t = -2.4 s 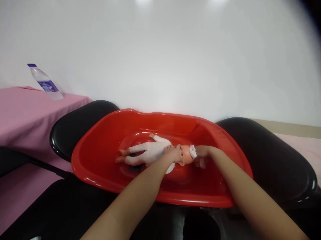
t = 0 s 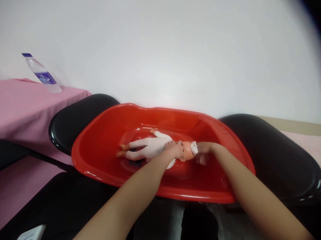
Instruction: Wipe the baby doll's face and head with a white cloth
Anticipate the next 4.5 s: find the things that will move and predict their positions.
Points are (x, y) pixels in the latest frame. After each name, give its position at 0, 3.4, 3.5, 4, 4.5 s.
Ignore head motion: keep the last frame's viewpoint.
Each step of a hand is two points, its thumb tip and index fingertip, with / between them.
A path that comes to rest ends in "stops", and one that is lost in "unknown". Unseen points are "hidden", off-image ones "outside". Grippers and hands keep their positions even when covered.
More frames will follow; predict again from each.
right hand: (195, 158)/(198, 161) (199, 149)/(199, 153) stops

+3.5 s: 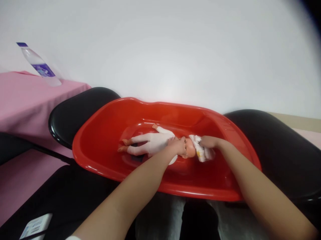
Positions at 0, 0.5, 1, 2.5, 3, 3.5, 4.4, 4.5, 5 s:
white cloth: (201, 149) (201, 150) (201, 149) (201, 149) (201, 149) (193, 148) (197, 153) (197, 151) (195, 148)
right hand: (202, 145)/(203, 149) (203, 146)/(203, 148) (203, 146)/(203, 149) (202, 146)/(204, 149) (203, 146)/(204, 149) (194, 147)/(192, 149) (201, 150)/(204, 153) (202, 147)/(201, 151) (193, 142)/(188, 137)

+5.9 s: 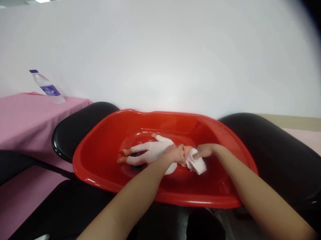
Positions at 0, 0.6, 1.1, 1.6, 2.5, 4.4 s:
white cloth: (196, 161) (192, 162) (192, 162) (194, 166) hidden (190, 166)
left hand: (188, 165)/(183, 147) (185, 164)/(182, 148) (187, 163)/(183, 149) (188, 162)/(183, 148) (187, 162)/(183, 149) (187, 158)/(183, 148)

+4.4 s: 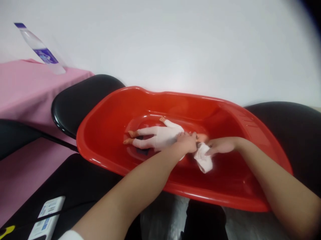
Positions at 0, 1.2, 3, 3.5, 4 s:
white cloth: (203, 157) (211, 158) (218, 154) stops
left hand: (199, 147)/(194, 137) (200, 152)/(194, 136) stops
right hand: (205, 157)/(205, 158) (218, 151)/(217, 153) (217, 144)/(211, 143) stops

